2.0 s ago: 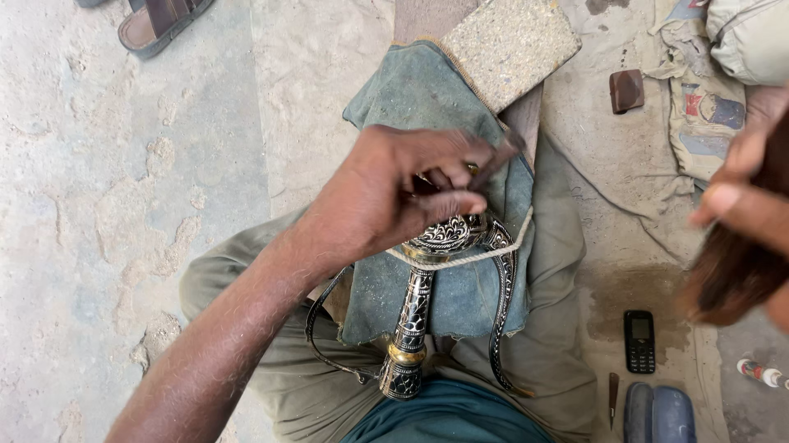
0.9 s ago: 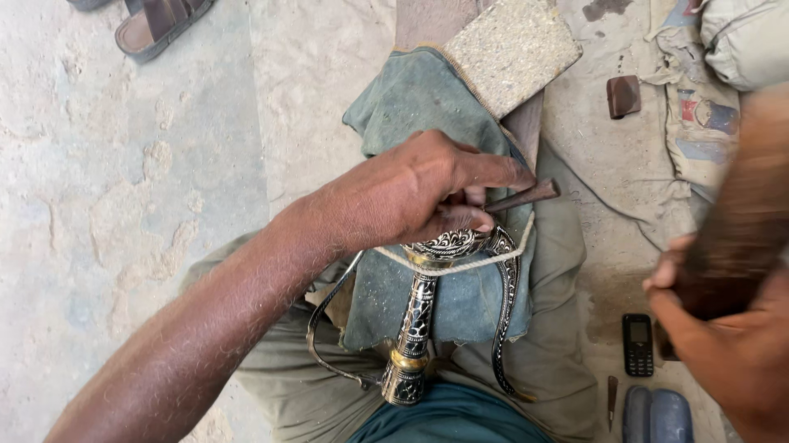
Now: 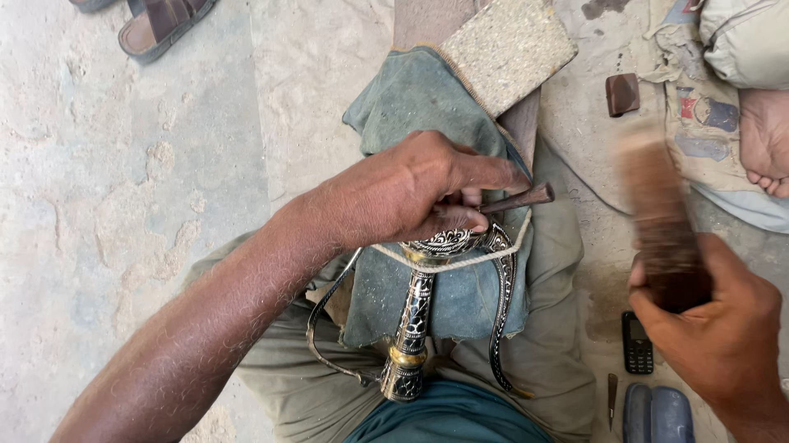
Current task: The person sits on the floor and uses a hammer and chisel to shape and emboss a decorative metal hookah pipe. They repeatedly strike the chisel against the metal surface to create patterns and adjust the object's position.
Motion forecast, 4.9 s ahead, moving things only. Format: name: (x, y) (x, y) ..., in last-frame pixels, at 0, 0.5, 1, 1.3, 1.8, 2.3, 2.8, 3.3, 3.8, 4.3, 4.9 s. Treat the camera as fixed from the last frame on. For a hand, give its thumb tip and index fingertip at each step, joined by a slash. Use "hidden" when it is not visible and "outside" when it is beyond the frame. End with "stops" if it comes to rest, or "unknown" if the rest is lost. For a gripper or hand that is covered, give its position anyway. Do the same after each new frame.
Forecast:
small metal chisel: (517, 199) (510, 195) (509, 188) (505, 186) (501, 183) (502, 180) (504, 182) (508, 185) (457, 146) (429, 173) (433, 173)
wooden mallet stick: (661, 221) (648, 198) (637, 201) (647, 182) (683, 184) (732, 245) (737, 171) (725, 167) (741, 206) (699, 91) (584, 94)
left hand: (494, 227)/(539, 179) (488, 225)/(524, 173) (487, 220)/(520, 162) (486, 216)/(519, 159) (478, 217)/(511, 160) (476, 218)/(509, 157) (485, 217)/(518, 160) (487, 220)/(524, 160) (459, 196)/(453, 153) (446, 206)/(421, 185) (453, 201)/(434, 160)
right hand: (635, 283)/(647, 248) (644, 276)/(655, 235) (658, 272)/(664, 234) (653, 253)/(662, 213) (657, 255)/(668, 206) (676, 237)/(690, 239) (666, 237)/(679, 195) (670, 247)/(677, 215) (671, 241)/(683, 221) (664, 151)/(654, 135) (641, 159)/(637, 103)

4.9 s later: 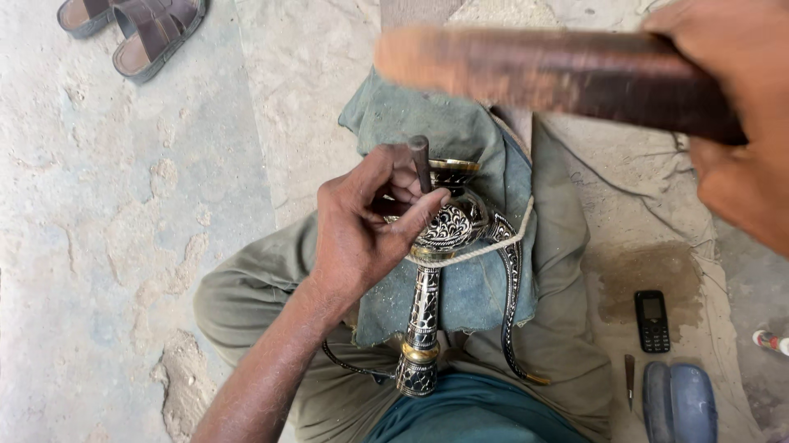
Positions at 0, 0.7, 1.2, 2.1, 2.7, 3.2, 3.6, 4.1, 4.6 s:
small metal chisel: (423, 166) (486, 167) (490, 172) (503, 189) (493, 182) (505, 184) (420, 169) (379, 251) (482, 161)
wooden mallet stick: (567, 76) (666, 151) (619, 195) (725, 255) (714, 248) (699, 324) (718, 237) (594, 290) (709, 233)
left hand: (444, 192)/(422, 153) (468, 208)/(485, 153) (472, 209)/(490, 158) (488, 217)/(522, 169) (471, 212)/(501, 163) (474, 215)/(507, 176) (426, 232)/(426, 187) (394, 280)/(386, 250) (463, 198)/(493, 139)
right hand: (629, 137)/(620, 82) (632, 260)/(656, 222) (634, 286)/(653, 258) (641, 301)/(649, 281) (648, 294)/(666, 259) (696, 277)/(697, 273) (648, 273)/(664, 263) (578, 330)/(593, 307) (631, 293)/(657, 264)

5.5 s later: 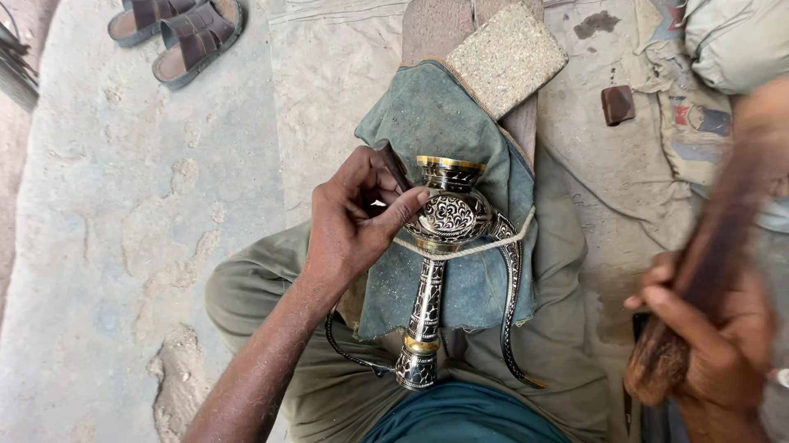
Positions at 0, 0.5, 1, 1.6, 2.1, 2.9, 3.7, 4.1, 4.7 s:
engraved metal ewer-shaped vessel: (440, 241) (440, 241) (440, 241) (429, 252) (431, 246) (426, 240) (442, 235) (432, 223) (443, 215)
small metal chisel: (394, 167) (324, 267) (343, 319) hidden hidden hidden hidden hidden hidden
wooden mallet stick: (709, 246) (596, 307) (541, 291) stops
white rope loop: (462, 252) (462, 252) (462, 252) (462, 252) (457, 257) (442, 180) (461, 186) (459, 185) (464, 169)
left hand: (422, 194)/(393, 188) (351, 284)/(336, 273) (370, 335)/(357, 324) (377, 324)/(380, 289) (379, 264)/(386, 244) (363, 237)/(358, 224) (368, 168)/(382, 150) (387, 177)/(391, 164) (436, 111)/(402, 96)
right hand: (653, 288)/(677, 261) (574, 342)/(590, 304) (561, 369)/(574, 337) (495, 371)/(509, 341) (493, 350)/(481, 341) (500, 355)/(483, 341) (576, 405)/(556, 366) (541, 408)/(540, 376) (527, 394)/(515, 372)

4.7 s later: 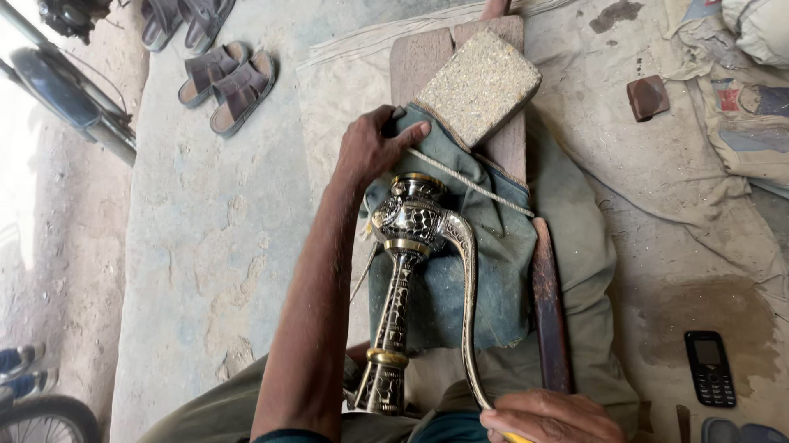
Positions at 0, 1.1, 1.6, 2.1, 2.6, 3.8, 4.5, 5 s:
small metal chisel: hidden (490, 187) (494, 183) (498, 190) (501, 194) (501, 207) (504, 210) (480, 167)
wooden mallet stick: (549, 310) (601, 338) (588, 282) (591, 258) (603, 258) (565, 290) (615, 302) (663, 318)
white rope loop: (469, 182) (510, 199) stops
left hand: (426, 129)/(400, 117) (472, 209)/(493, 182) (485, 202)/(512, 174) (478, 202)/(505, 182) (479, 203)/(507, 188) (486, 189)/(521, 196) (487, 199)/(524, 205) (475, 182)/(489, 169)
right hand: (505, 430)/(497, 404) (592, 391)/(611, 329) (569, 369)/(606, 331) (565, 332)/(604, 301) (556, 334)/(593, 312) (553, 359)/(584, 335) (544, 365)/(578, 337) (614, 375)/(637, 362)

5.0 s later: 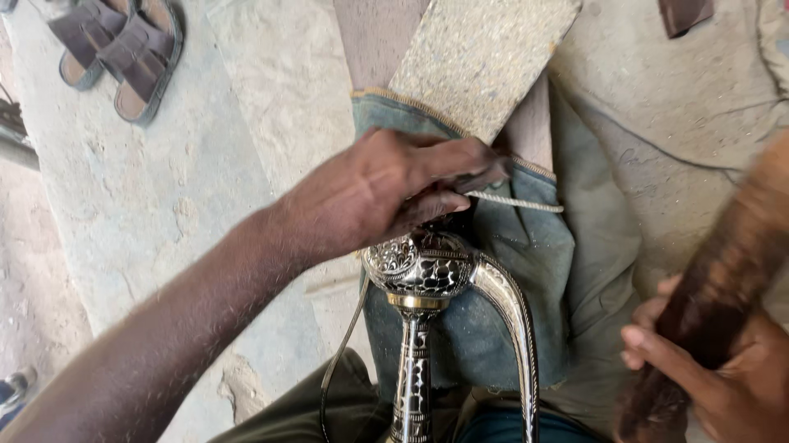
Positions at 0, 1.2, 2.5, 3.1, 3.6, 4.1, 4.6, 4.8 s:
small metal chisel: (481, 178) (490, 202) (506, 217) (509, 219) (433, 160) (428, 189) (443, 189) (447, 191)
wooden mallet stick: (715, 289) (657, 252) (632, 272) (628, 274) (772, 260) (627, 201) (662, 176) (661, 173)
left hand: (479, 207)/(494, 175) (464, 224)/(490, 189) (473, 230)/(517, 209) (466, 214)/(512, 208) (440, 200)/(431, 171) (439, 216)/(443, 170) (444, 221)/(451, 176) (441, 224)/(452, 178)
right hand: (650, 340)/(673, 322) (640, 318)/(672, 291) (619, 337)/(651, 300) (621, 334)/(656, 305) (677, 338)/(689, 297) (722, 248)/(717, 198) (694, 230)/(694, 196) (717, 243)/(710, 193)

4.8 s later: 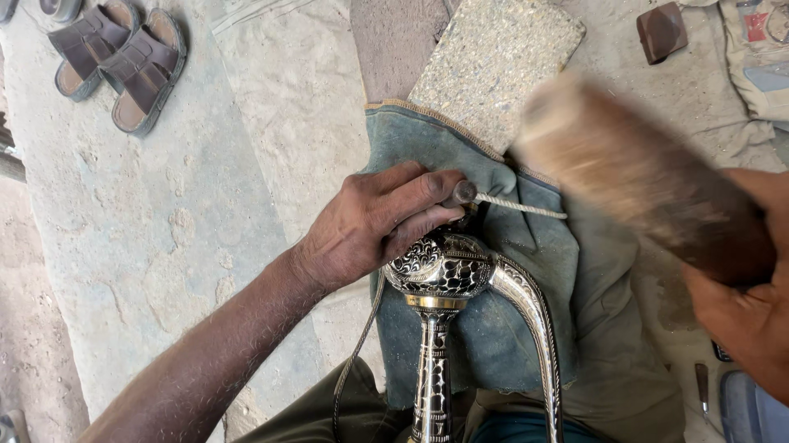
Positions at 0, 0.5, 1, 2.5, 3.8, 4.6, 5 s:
small metal chisel: (459, 194) (457, 203) (471, 207) (486, 199) (512, 215) (517, 204) (516, 207)
wooden mallet stick: (647, 182) (593, 218) (673, 211) (742, 215) (707, 276) (654, 266) (571, 266)
left hand: (453, 225)/(463, 183) (456, 231)/(465, 192) (458, 231)/(475, 191) (468, 232)/(489, 193) (493, 226)/(526, 202) (507, 198)/(543, 189) (520, 184)/(542, 190)
right hand: (699, 244)/(691, 199) (682, 256)/(684, 206) (675, 248)/(695, 210) (671, 279)/(674, 266) (601, 314)/(633, 296) (586, 325)/(611, 303) (571, 330)/(591, 306)

